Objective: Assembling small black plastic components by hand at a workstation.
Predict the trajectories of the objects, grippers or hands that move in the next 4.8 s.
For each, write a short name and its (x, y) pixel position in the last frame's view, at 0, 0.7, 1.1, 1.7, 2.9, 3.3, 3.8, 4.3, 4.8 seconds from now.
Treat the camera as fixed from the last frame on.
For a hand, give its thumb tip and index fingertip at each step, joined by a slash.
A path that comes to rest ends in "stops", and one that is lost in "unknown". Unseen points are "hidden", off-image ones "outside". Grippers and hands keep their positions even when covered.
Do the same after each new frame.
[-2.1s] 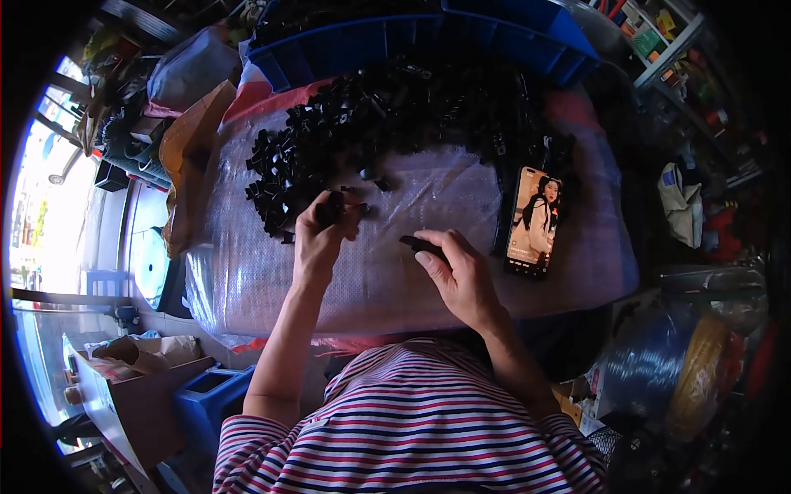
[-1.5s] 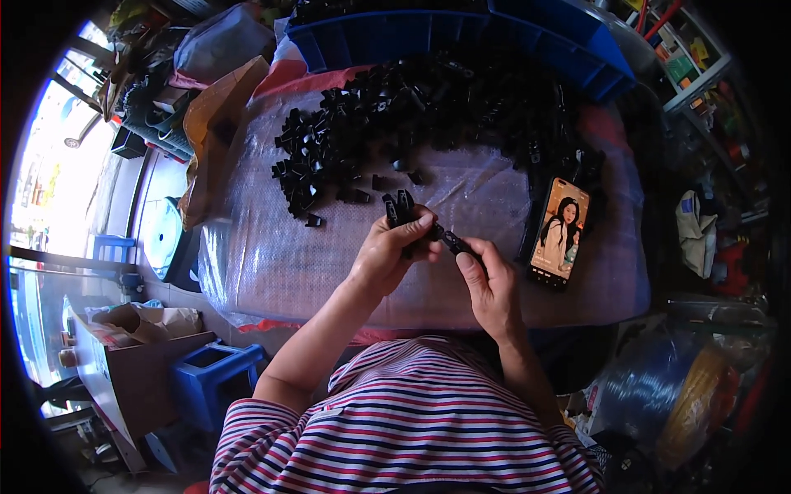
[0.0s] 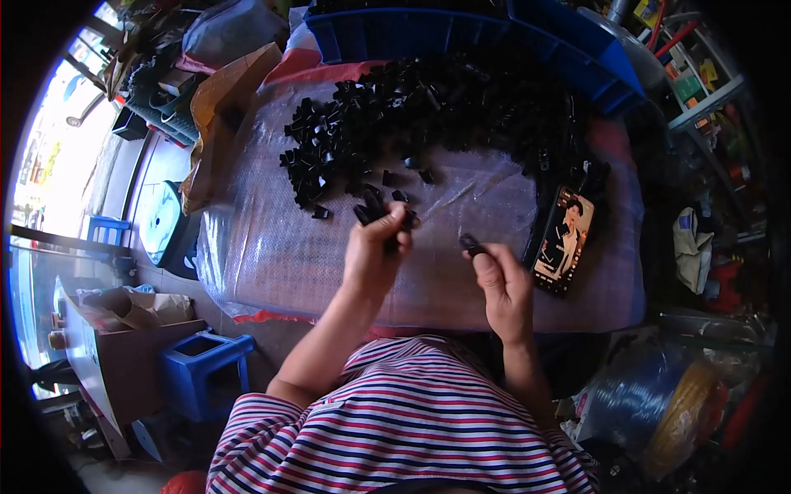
bunch of black plastic clips: (373, 215) (410, 237) (379, 232) (318, 217) (406, 225) (406, 225) (407, 210) (428, 91) hidden
long black plastic clip: (473, 247) (457, 256) hidden hidden hidden hidden hidden hidden hidden
long black plastic clip: hidden hidden hidden (435, 227) (471, 247) (455, 242) hidden hidden hidden
left hand: (409, 214)/(409, 213) (441, 240)/(442, 234) (382, 225)/(398, 214) (315, 218)/(322, 203) (435, 222)/(436, 223) (437, 223)/(434, 221) (418, 211)/(429, 201) (381, 175)/(400, 151) (374, 188)/(399, 178)
right hand: (473, 258)/(469, 254) (459, 261)/(461, 262) (447, 194)/(452, 192) (445, 234)/(443, 217) (473, 258)/(475, 246) (460, 251)/(464, 248) (429, 229)/(437, 197) (422, 99)/(434, 73) outside

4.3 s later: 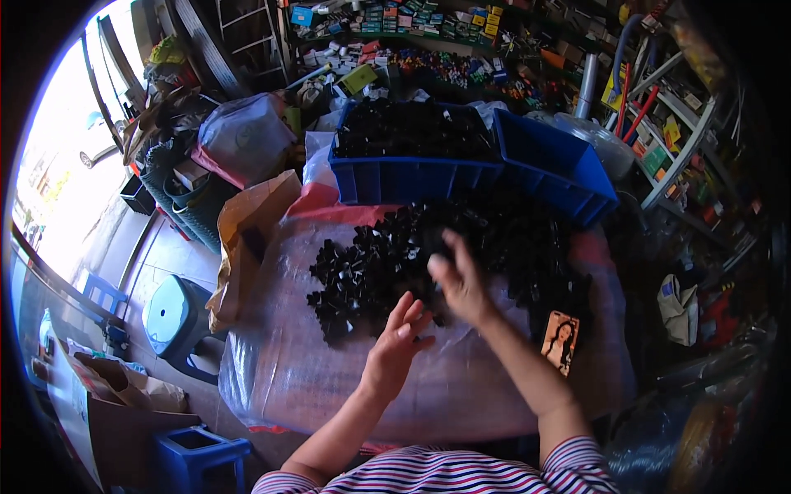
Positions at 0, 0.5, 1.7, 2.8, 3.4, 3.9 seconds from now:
left hand: (405, 328)/(415, 300) (397, 337)/(415, 324) (389, 348)/(391, 338) (369, 338)/(372, 325) (372, 347)/(370, 321) (377, 337)/(383, 325)
right hand: (435, 257)/(443, 228) (458, 137)/(462, 115) (476, 150)/(473, 145) (472, 148)/(475, 145) (464, 286)/(467, 271) (472, 353)/(469, 349)

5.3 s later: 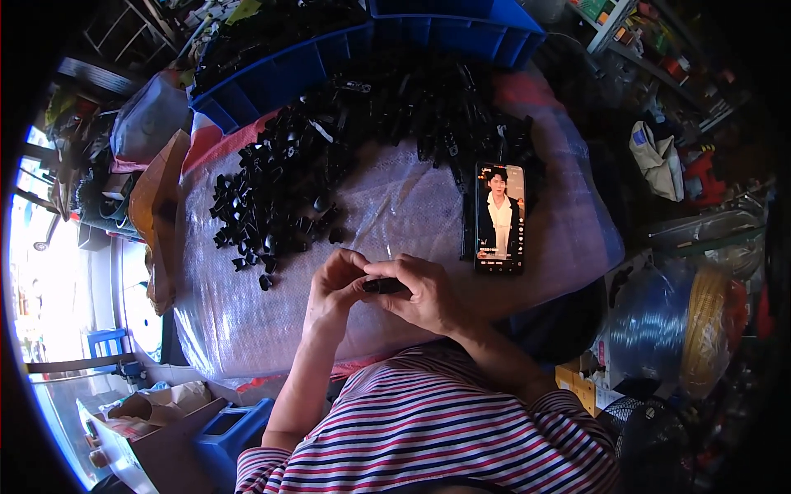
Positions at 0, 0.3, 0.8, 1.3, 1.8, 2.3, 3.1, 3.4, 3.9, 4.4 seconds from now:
long black plastic clip: (383, 285) (396, 282) (397, 281) (401, 266) (391, 272) (301, 274) (304, 265) (303, 258) (316, 256) (330, 275)
long black plastic clip: hidden hidden hidden hidden hidden hidden (371, 244) (383, 255) (389, 267) (369, 270)
left hand: (369, 276)/(364, 266) (366, 262)/(384, 262) (371, 255)/(384, 256) (361, 245)/(375, 249) (372, 255)/(376, 256) (286, 274)/(303, 260) (292, 259)/(301, 239) (302, 254)/(310, 241) (340, 246)/(350, 246) (355, 260)/(358, 252)
right hand: (372, 300)/(369, 266) (377, 293)/(382, 262) (381, 288)/(388, 262) (410, 278)/(408, 264) (403, 279)/(403, 273) (359, 272)/(369, 269) (386, 242)/(384, 234) (395, 262)/(396, 252) (395, 275)/(397, 264) (372, 270)/(378, 271)

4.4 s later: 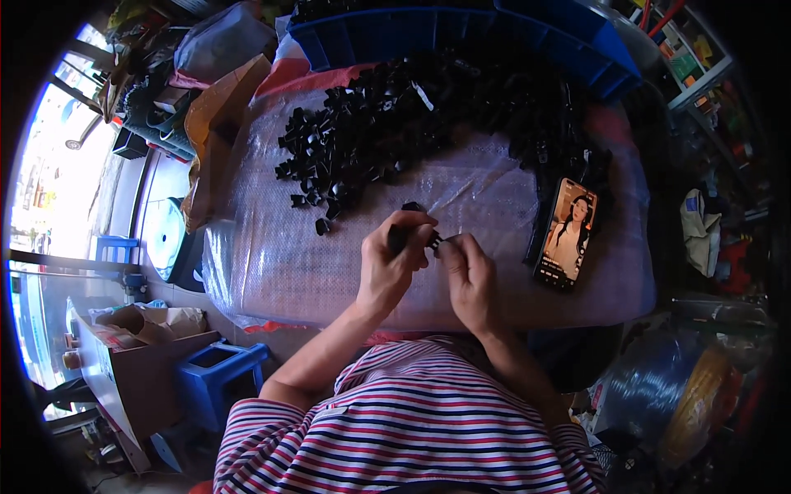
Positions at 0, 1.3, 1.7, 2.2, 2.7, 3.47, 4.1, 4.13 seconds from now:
long black plastic clip: (397, 237) (402, 220) (398, 226) (383, 232) (293, 214) (291, 209) (389, 225) (390, 225)
long black plastic clip: hidden (470, 246) (459, 245) (421, 235) hidden hidden hidden hidden
long black plastic clip: hidden (472, 156) (472, 156) (472, 156) (457, 173) (456, 261) stops
left hand: (429, 230)/(431, 223) (432, 219)/(437, 215) (437, 224)/(437, 219) (412, 232)/(418, 223) (321, 214)/(313, 202) (314, 203)/(306, 200) (426, 236)/(423, 232) (425, 237)/(422, 232)
right hand: (443, 244)/(446, 248) (470, 256)/(469, 231) (468, 255)/(469, 251) (424, 244)/(430, 245) (458, 182)/(454, 157) (452, 267)/(459, 253) stops

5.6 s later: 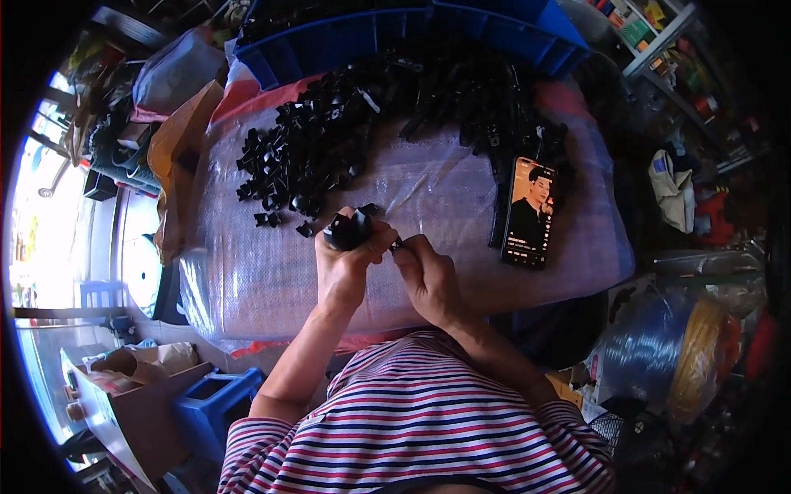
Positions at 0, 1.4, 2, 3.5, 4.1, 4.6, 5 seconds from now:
long black plastic clip: (345, 231) outside hidden hidden hidden hidden hidden
long black plastic clip: hidden hidden hidden (406, 248) (410, 251) (422, 246) (390, 231)
left hand: (390, 233)/(380, 231) (346, 201)/(379, 194) (320, 198)/(340, 186) (369, 246)/(371, 233) (385, 229)/(397, 230) (396, 224)/(409, 229) (376, 230)/(384, 226)
right hand: (398, 252)/(403, 253) outside (432, 19)/(431, 16) (398, 265)/(401, 234) (398, 261)/(408, 233) (432, 254)/(432, 246) (388, 241)/(397, 241)

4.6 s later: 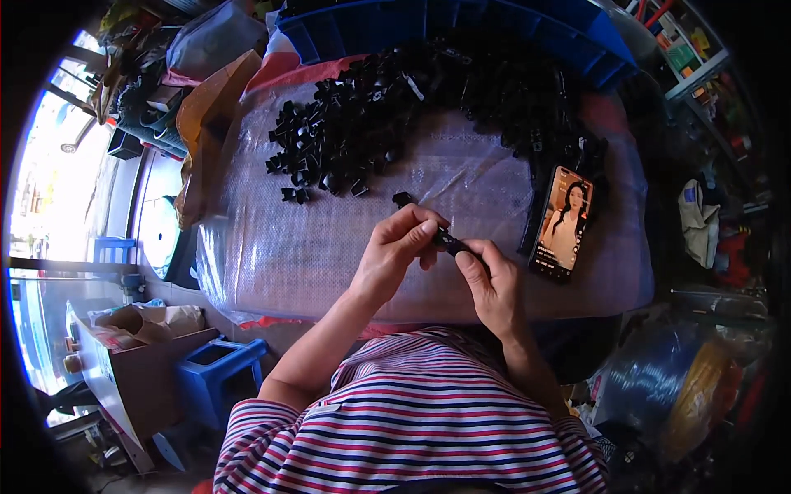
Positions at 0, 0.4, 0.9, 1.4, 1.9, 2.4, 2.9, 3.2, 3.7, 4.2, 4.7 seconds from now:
long black plastic clip: (452, 245) (422, 225) (381, 194) (388, 207) (407, 221) (403, 229) (311, 220) (344, 226) (333, 213) (322, 200) (384, 230)
long black plastic clip: hidden hidden hidden (460, 231) (461, 242) (441, 234) hidden hidden hidden hidden hidden
long black plastic clip: hidden hidden hidden (445, 149) (445, 149) (445, 149) (433, 150) (459, 225) (447, 248) (442, 255) (438, 266)
left hand: (429, 219)/(441, 225) (408, 223)/(416, 219) (398, 194)/(397, 180) (412, 213)/(417, 204) (425, 207)/(431, 214) (429, 218)/(427, 220) (290, 196)/(301, 177) (352, 197)/(354, 184) (366, 252)/(366, 222) (344, 195)/(338, 179) (410, 239)/(408, 231)
right hand: (461, 255)/(462, 246) (419, 235)/(427, 236) (455, 146)/(450, 139) (448, 246)/(463, 231) (462, 252)/(462, 233) (443, 239)/(446, 242) (439, 161)/(429, 142) (454, 234)/(462, 207) (450, 257)/(456, 244) (443, 264)/(449, 246) (431, 272)/(434, 241)

